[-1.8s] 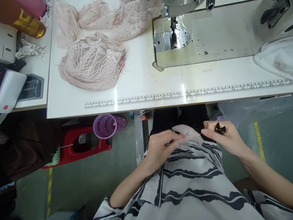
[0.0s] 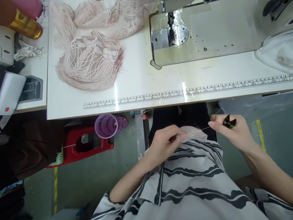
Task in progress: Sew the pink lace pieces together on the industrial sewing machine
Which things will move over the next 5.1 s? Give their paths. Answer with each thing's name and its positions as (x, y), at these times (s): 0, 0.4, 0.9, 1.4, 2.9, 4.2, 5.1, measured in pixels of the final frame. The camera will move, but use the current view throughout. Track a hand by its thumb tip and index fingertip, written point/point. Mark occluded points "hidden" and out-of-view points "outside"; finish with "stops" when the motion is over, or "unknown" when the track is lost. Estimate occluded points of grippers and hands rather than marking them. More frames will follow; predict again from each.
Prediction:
small pink lace piece: (192, 134) (190, 134) (191, 133) (192, 132) (191, 137) (178, 132) (177, 130)
green thread snips: (229, 122) (228, 122) (228, 121) (214, 126) (221, 123) (197, 132) (249, 113)
loose thread strand: (204, 128) (200, 127) (200, 126) (196, 115) (198, 127) hidden hidden
left hand: (188, 137)/(188, 138) (185, 130)/(190, 133) (189, 131)/(192, 132) (190, 132)/(194, 131) (190, 132)/(194, 133) (181, 130)/(181, 134) (167, 135)/(169, 134)
right hand: (210, 123)/(229, 133) (209, 122)/(227, 131) (209, 122)/(226, 132) (205, 119)/(202, 128) (207, 119)/(208, 129) (183, 132)/(179, 128) (232, 113)/(234, 115)

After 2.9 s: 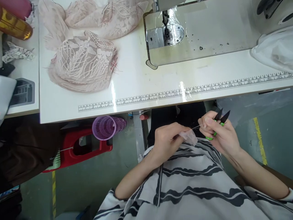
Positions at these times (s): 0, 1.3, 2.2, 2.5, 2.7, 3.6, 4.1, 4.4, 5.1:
small pink lace piece: (189, 137) (176, 132) (175, 130) (147, 132) (145, 132) (144, 131) (142, 131) (146, 129) (150, 136)
green thread snips: (218, 123) (195, 133) (246, 112) (273, 157) (259, 152) (199, 128) (256, 141) (238, 140) outside
left hand: (188, 132)/(192, 134) (179, 131)/(179, 135) (165, 135)/(167, 135) (142, 134)/(143, 135) (137, 134)/(137, 137) (136, 134)/(135, 138) (137, 137)/(134, 137) (145, 134)/(143, 134) (138, 139)/(138, 135)
right hand: (204, 119)/(205, 129) (181, 133)/(177, 128) (230, 111)/(232, 114) (263, 153)/(266, 156) unknown

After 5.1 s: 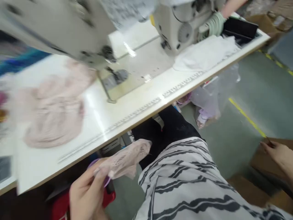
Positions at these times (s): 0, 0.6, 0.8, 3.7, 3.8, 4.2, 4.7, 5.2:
small pink lace piece: (128, 159) (91, 118) (87, 111) stops
green thread snips: (269, 143) (162, 97) (149, 80) (144, 63) stops
white cloth: (205, 54) (205, 54) (205, 54) (205, 54) (205, 54) (200, 57) (193, 59) (189, 66)
left hand: (108, 166)/(108, 163) (82, 95)/(90, 95) (99, 127)/(102, 120) unknown
right hand: (256, 139)/(262, 147) (161, 99)/(150, 94) (147, 80)/(137, 74) (129, 81)/(132, 83) (129, 80)/(132, 82) (183, 59)/(182, 58) (165, 61)/(167, 68) (176, 65)/(171, 66)

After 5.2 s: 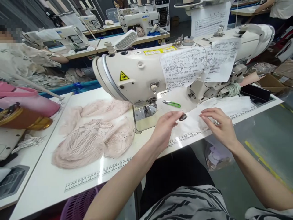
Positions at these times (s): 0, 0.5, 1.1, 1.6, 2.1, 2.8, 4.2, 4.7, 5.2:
metal bobbin case: (183, 117) (180, 113) (178, 125) stops
small silver bobbin: hidden (199, 119) (199, 119) (199, 119) (199, 119) (201, 117) (186, 37) (182, 33) (181, 34)
left hand: (182, 113)/(183, 117) (185, 111)/(183, 114) (182, 115)/(182, 114) (190, 33)/(190, 39) (199, 30)/(185, 40) unknown
right hand: (204, 118)/(200, 117) (208, 120)/(203, 119) (193, 115)/(193, 115) (202, 116)/(199, 114) (211, 120)/(207, 118) (208, 115)/(204, 113) (187, 36)/(185, 42) (182, 30)/(186, 34) (251, 25)/(247, 31)

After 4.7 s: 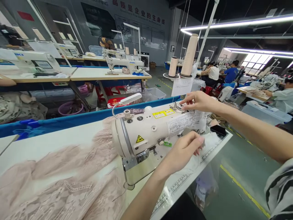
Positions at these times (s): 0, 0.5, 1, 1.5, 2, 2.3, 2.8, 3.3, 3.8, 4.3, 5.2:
bobbin wound with pale thread: hidden hidden hidden hidden hidden hidden hidden (205, 131) (207, 120) (200, 115) (195, 113)
left hand: (203, 136)/(201, 148) (221, 153)/(217, 162) (216, 147)/(212, 156) (205, 137)/(204, 146) (203, 136)/(202, 145) (200, 134)/(201, 143) (205, 134)/(202, 144) (206, 126)/(207, 135) (205, 118)/(209, 124) (197, 114)/(202, 118) (193, 111)/(197, 115)
right hand: (181, 106)/(181, 104) (214, 110)/(212, 109) (203, 106)/(205, 109) (179, 109)/(182, 113) (187, 104)/(189, 106) (177, 101)/(178, 104) (179, 104)/(179, 106) (179, 104)/(179, 107) (183, 107)/(184, 110) (184, 107)/(186, 111) (182, 102)/(186, 105)

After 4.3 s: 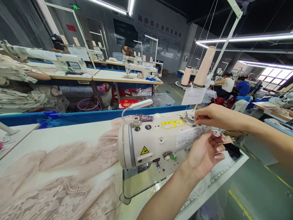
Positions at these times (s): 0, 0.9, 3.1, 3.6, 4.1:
green thread snips: (173, 157) (173, 157) hidden hidden (207, 120)
bobbin wound with pale thread: (216, 133) (211, 129) (216, 138) (211, 137) (214, 139)
left hand: (212, 131)/(218, 137) (207, 126)/(213, 133) (212, 134)/(220, 143) (206, 137)/(214, 142) (208, 138)/(215, 145)
right hand: (197, 120)/(199, 124) (195, 114)/(198, 117) unknown

